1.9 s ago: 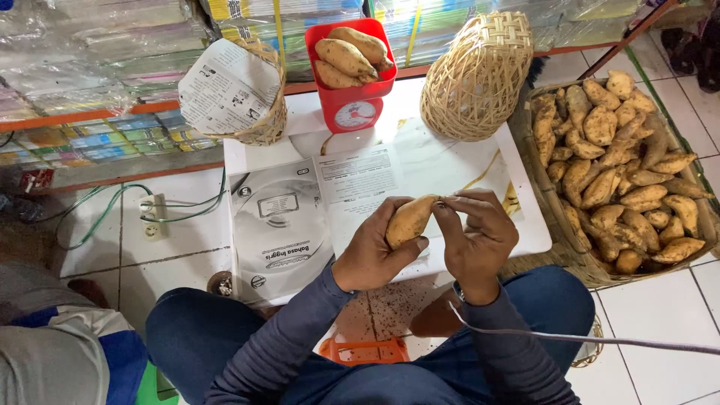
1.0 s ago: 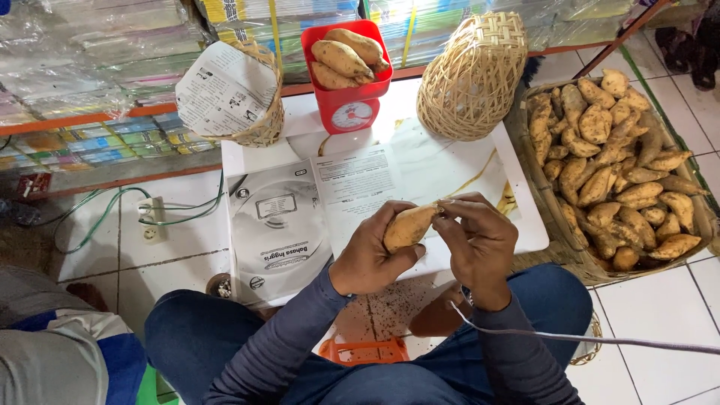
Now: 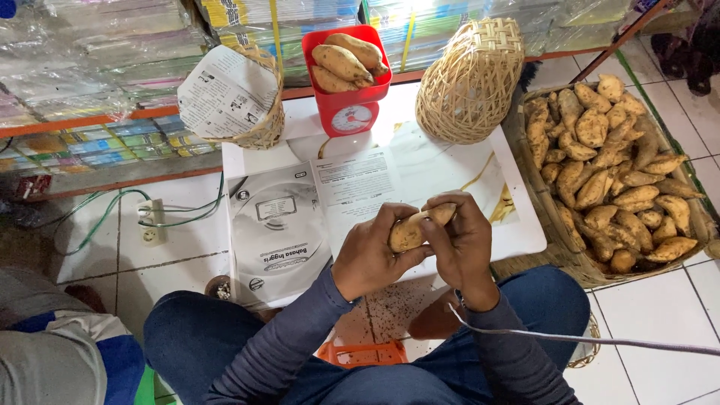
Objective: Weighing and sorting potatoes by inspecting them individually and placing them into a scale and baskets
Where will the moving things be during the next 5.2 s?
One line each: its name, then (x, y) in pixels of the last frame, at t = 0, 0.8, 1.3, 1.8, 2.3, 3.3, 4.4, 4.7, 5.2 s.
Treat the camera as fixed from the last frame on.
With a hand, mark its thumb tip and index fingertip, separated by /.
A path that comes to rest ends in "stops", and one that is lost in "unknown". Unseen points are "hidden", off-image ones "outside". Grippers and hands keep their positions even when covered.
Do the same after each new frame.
tapered sweet potato: (420, 227) (422, 203) (409, 210) (403, 217) (399, 214) (393, 209) (405, 143) (400, 44) (370, 30)
left hand: (430, 251)/(416, 212) (405, 225)/(419, 233) (397, 216)/(398, 180) (393, 216)/(398, 187) (388, 208)/(393, 182) (399, 219)/(393, 201) (381, 251)/(376, 225) (388, 285)/(390, 253) (385, 287)/(387, 257)
right hand: (427, 216)/(431, 205) (414, 226)/(409, 188) (401, 226)/(401, 201) (390, 236)/(395, 226) (388, 239)/(399, 215) (408, 223)/(405, 196) (400, 167)/(404, 137) (404, 43)/(419, 42) (356, 24)/(385, 20)

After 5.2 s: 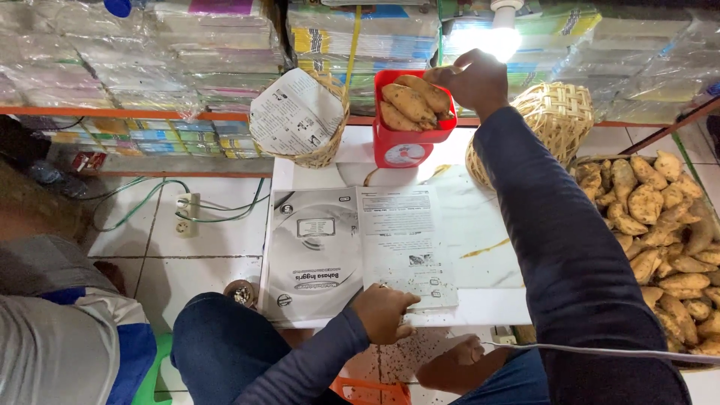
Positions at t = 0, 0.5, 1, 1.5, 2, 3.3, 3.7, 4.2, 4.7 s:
right hand: (431, 70)/(458, 69) (447, 68)/(460, 74) (451, 56)/(465, 54) (392, 83)/(408, 86) (399, 73)/(402, 84) (402, 117)/(390, 133) (404, 75)/(402, 83) (406, 76)/(383, 75) (401, 82)/(387, 75)

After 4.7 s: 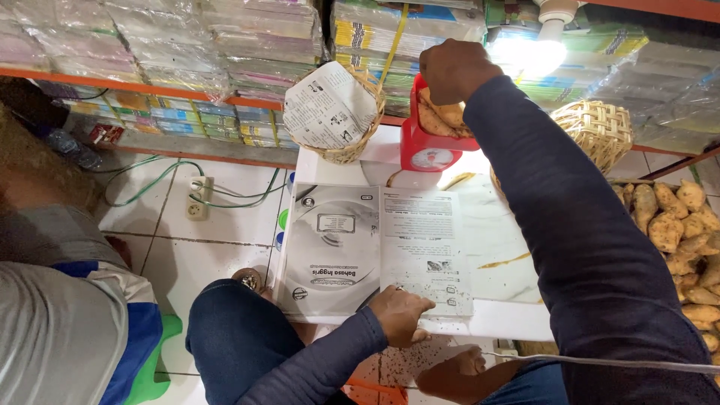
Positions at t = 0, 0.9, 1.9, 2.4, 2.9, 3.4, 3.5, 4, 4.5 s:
curved sweet potato: (697, 311) (697, 311) (697, 311) (697, 311) (697, 311) (697, 311) (695, 304) (687, 295) (694, 314)
left hand: (428, 335)/(432, 305) (429, 336)/(433, 305) (438, 327)/(442, 316) (440, 326)/(438, 315) (444, 325)/(440, 315) stops
right hand: (444, 85)/(429, 76) (446, 160)/(433, 165) outside outside (679, 300)/(675, 304) (697, 304)/outside (701, 300)/outside (714, 292)/(711, 303) outside

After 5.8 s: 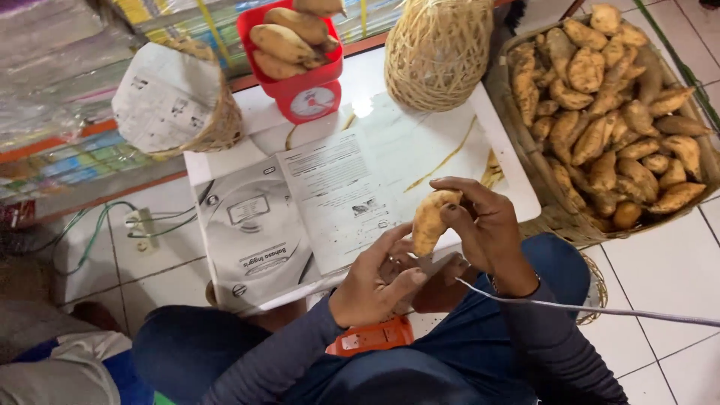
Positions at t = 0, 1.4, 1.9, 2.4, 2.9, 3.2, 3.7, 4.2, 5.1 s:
curved sweet potato: (431, 219) (393, 223) (390, 225) (385, 233) (385, 244) (379, 230) (377, 227) (376, 241) (384, 236)
left hand: (417, 274)/(408, 221) (386, 257)/(402, 240) (370, 234)/(401, 222) (371, 237)/(406, 229) (372, 230)/(401, 255) (355, 219)/(381, 252) (346, 212)/(380, 251) (358, 219)/(374, 234) (367, 226)/(390, 213)
right hand: (443, 204)/(434, 183) (395, 234)/(391, 189) (386, 234)/(384, 194) (400, 220)/(382, 204) (396, 217)/(384, 212) (364, 253)/(369, 202) (370, 240)/(374, 198) (394, 235)/(373, 218) (366, 242)/(369, 222)

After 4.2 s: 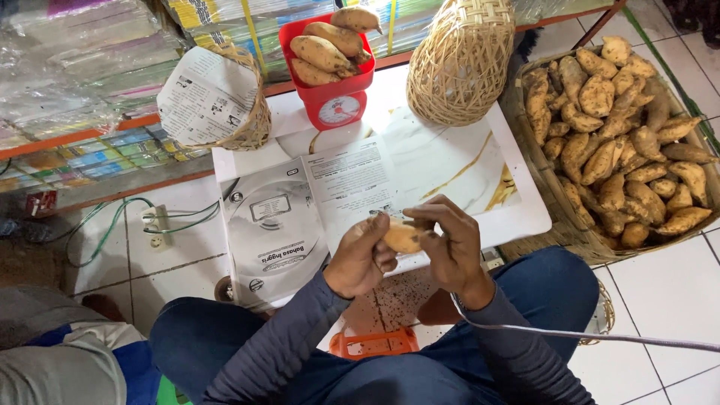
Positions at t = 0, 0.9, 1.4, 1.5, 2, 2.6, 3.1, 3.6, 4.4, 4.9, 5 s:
curved sweet potato: (402, 236) (408, 234) (410, 223) (413, 220) (411, 237) (409, 235) (411, 225) (414, 227) (409, 221) (405, 231) (402, 222)
left hand: (384, 217)/(397, 232) (390, 225)/(411, 215) (388, 218)/(420, 236) (389, 216)/(414, 221) (394, 225)/(417, 254) (384, 216)/(421, 255) (392, 226)/(406, 216) (413, 240)/(429, 230) (406, 242)/(404, 219) (386, 224)/(418, 235) (376, 214)/(408, 211)
right hand: (422, 228)/(403, 212) (394, 236)/(398, 217) (407, 223)/(400, 193) (403, 217)/(405, 193) (419, 217)/(417, 206) (443, 197)/(412, 212) (440, 190)/(404, 199) (447, 186)/(414, 206) (396, 218)/(406, 204) (428, 197)/(399, 211) (395, 217)/(393, 203)

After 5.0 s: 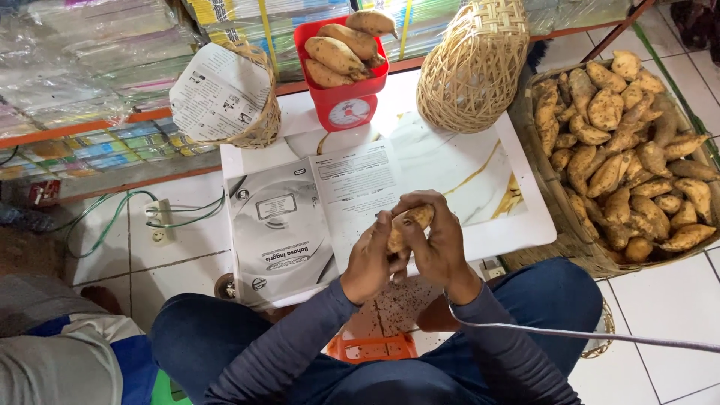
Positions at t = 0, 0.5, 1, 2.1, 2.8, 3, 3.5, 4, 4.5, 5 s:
curved sweet potato: (409, 226) (377, 230) (395, 227) (403, 203) (409, 215) (408, 212) (397, 220) (395, 197) (397, 104) (347, 17)
left hand: (383, 217)/(415, 216) (350, 200)/(374, 202) (366, 197)/(394, 200) (379, 209)/(402, 187) (399, 230)/(409, 194) (378, 215)/(404, 208) (395, 231)/(405, 215) (363, 199)/(386, 223) (388, 263)/(386, 246) (391, 268)/(390, 250)
right hand: (403, 222)/(401, 207) (373, 254)/(381, 223) (390, 241)/(404, 208) (392, 210)/(418, 166) (438, 171)/(410, 187) (404, 195)/(409, 189) (415, 180)/(405, 197) (378, 202)/(366, 188) (388, 130)/(408, 85) (341, 11)/(359, 1)

